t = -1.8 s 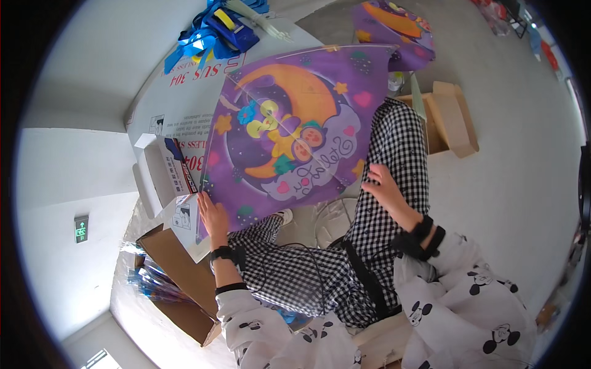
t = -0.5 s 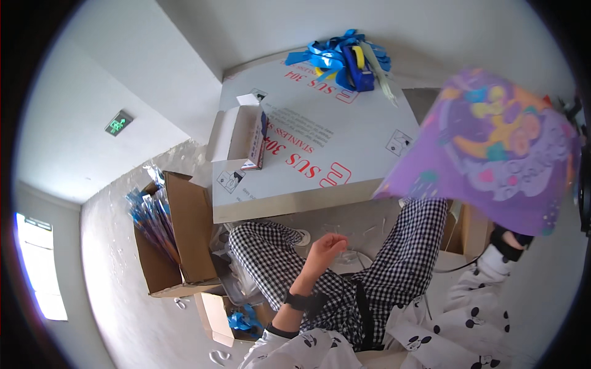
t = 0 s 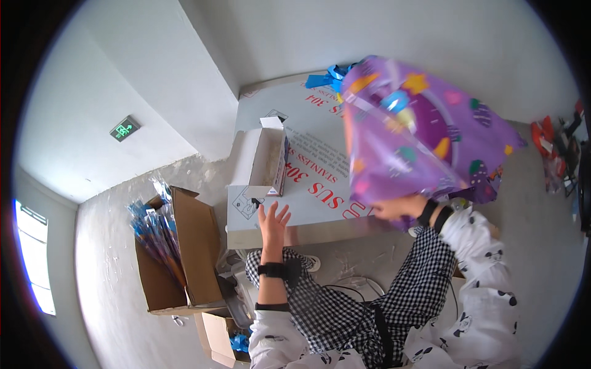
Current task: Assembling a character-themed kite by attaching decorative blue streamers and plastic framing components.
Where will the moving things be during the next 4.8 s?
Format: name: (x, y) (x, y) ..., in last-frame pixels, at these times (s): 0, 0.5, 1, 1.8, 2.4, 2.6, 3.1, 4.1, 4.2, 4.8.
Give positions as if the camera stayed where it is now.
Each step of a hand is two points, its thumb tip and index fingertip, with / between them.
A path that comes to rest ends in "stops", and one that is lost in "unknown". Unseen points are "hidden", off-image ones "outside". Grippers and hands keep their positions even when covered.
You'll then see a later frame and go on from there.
purple cartoon rabbit kite: (416, 134) (347, 177) (345, 192) (357, 189) (348, 183) stops
left hand: (274, 204)/(266, 201) (310, 191)/(290, 169) (292, 242)/(294, 230) (342, 202)/(334, 182) (348, 204)/(342, 186) stops
right hand: (377, 213)/(375, 209) (332, 263)/(321, 236) (372, 192)/(371, 179) (398, 201)/(406, 183) (369, 116)/(372, 112) (359, 110)/(362, 105) (366, 102)/(366, 99) (363, 71)/(364, 72) (366, 63)/(367, 63) (377, 53)/(380, 52)

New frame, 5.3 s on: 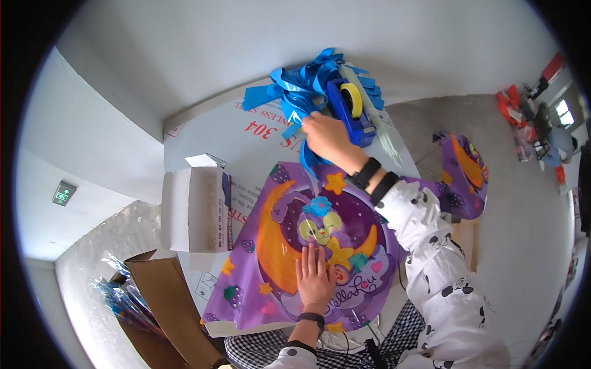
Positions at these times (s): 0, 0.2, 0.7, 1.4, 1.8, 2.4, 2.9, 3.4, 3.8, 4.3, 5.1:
blue plastic streamer: hidden hidden hidden hidden (265, 62) (483, 280) (376, 359) outside (394, 357) (399, 362) (433, 351)
left hand: (331, 265)/(321, 248) (336, 267)/(326, 249) (337, 268)/(326, 251) (339, 268)/(328, 251) (338, 267)/(328, 250) (336, 262)/(323, 247) (360, 334)/(381, 328) (341, 368)/(355, 359) (389, 365)/(390, 359) (390, 368)/(388, 368) outside/(369, 367)
right hand: (310, 131)/(310, 128) (272, 121)/(270, 110) (265, 111)/(266, 110) (268, 106)/(270, 105) (268, 56)/(268, 56) (532, 267)/(534, 248) outside (405, 368)/(408, 355) (401, 360)/(398, 353) (411, 354)/(405, 348) (504, 301)/(501, 296)

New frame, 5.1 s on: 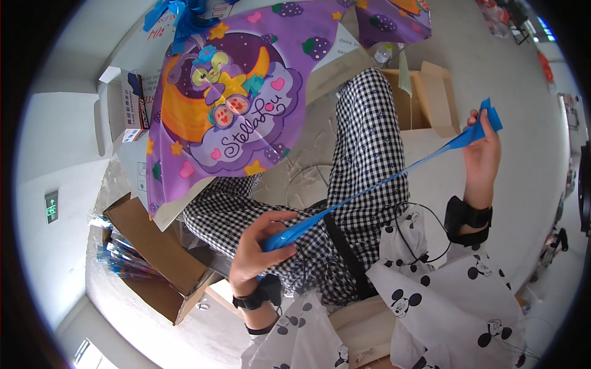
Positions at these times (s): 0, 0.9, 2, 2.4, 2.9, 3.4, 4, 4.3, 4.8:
blue plastic streamer: (383, 182) (322, 188) (338, 188) (334, 197) (332, 196) (332, 197) (329, 196) (319, 191) (323, 187)
left hand: (296, 251)/(294, 216) (281, 217)/(302, 209) (303, 236)/(302, 230) (306, 240)/(309, 234) (307, 234)/(308, 229) (306, 237)/(309, 231) (305, 233)/(304, 225) (296, 228)/(293, 221) (302, 226)/(293, 217)
right hand: (483, 112)/(476, 108) (321, 190)/(327, 191) (329, 223)/(321, 218) (333, 227)/(318, 231) (331, 227)/(310, 227) (333, 228)/(311, 229) (330, 227)/(308, 225) (322, 238)/(308, 222) (317, 230)/(308, 218)

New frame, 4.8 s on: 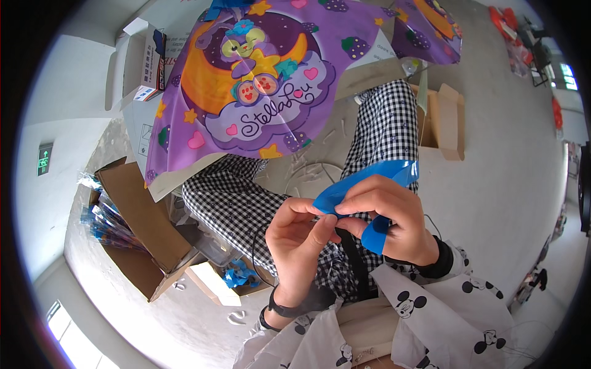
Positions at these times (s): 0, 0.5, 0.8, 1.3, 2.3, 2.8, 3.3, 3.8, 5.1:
blue plastic streamer: (358, 183) (381, 208) (382, 206) (384, 205) (355, 172) (390, 164) (364, 164) (380, 168) (387, 166)
left hand: (328, 218)/(319, 207) (340, 225)/(321, 205) (339, 225)/(321, 205) (339, 226)/(320, 206) (315, 208)/(289, 182) (296, 138)/(288, 113) (285, 111)/(281, 87) (287, 122)/(298, 106) (300, 130)/(303, 109)
right hand: (343, 224)/(342, 210) (346, 216)/(353, 206) (346, 215)/(350, 211) (348, 213)/(348, 211) (354, 206)/(350, 160) (403, 158)/(407, 154) (332, 137)/(340, 135) (316, 132)/(323, 124) (320, 141)/(314, 124)

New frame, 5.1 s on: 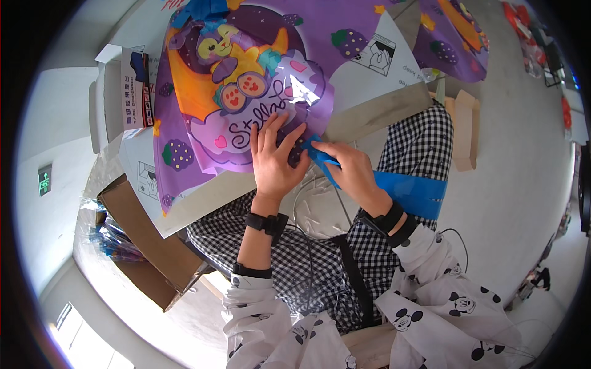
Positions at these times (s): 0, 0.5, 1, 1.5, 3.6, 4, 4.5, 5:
purple cartoon rabbit kite: (238, 78) (238, 80) (239, 79) hidden (252, 68) stops
blue plastic streamer: (397, 190) (397, 190) (397, 192) (395, 191) (386, 196) (390, 196) (384, 198) (393, 192)
piece of clear tape: hidden hidden hidden hidden hidden outside outside (260, 138)
right hand: (325, 160)/(317, 143) (323, 159)/(314, 141) (323, 160)/(315, 140) (322, 158)/(316, 139) (313, 176)/(308, 148) (315, 172)/(308, 149) (311, 180)/(304, 151) (319, 166)/(312, 144)

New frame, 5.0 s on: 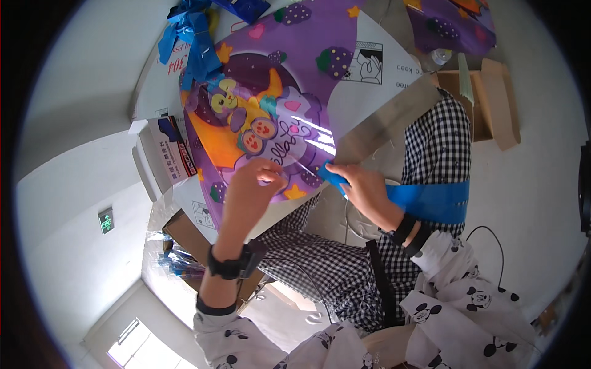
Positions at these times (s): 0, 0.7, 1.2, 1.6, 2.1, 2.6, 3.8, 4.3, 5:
purple cartoon rabbit kite: (259, 115) (259, 115) (259, 115) (259, 115) (259, 115) (262, 116) (256, 115) (250, 120) (232, 194)
blue plastic streamer: (416, 199) (415, 198) (416, 198) (417, 199) (416, 199) (418, 199) (383, 202) (387, 230) (393, 265)
piece of clear tape: (280, 175) (307, 171) (316, 172) (322, 168) hidden hidden hidden hidden hidden
left hand: (281, 179)/(277, 168) (301, 179)/(298, 173) (310, 172)/(307, 153) (316, 159)/(314, 145) (316, 156)/(315, 145) (324, 157)/(315, 138) (320, 159)/(289, 143) (324, 156)/(296, 141) (340, 280)/(330, 271)
right hand: (343, 183)/(332, 166) (342, 178)/(331, 164) (341, 182)/(330, 165) (341, 182)/(330, 166) (342, 179)/(329, 166) (342, 178)/(331, 165) (382, 201)/(381, 174) (388, 237)/(391, 213) (347, 287)/(331, 266)

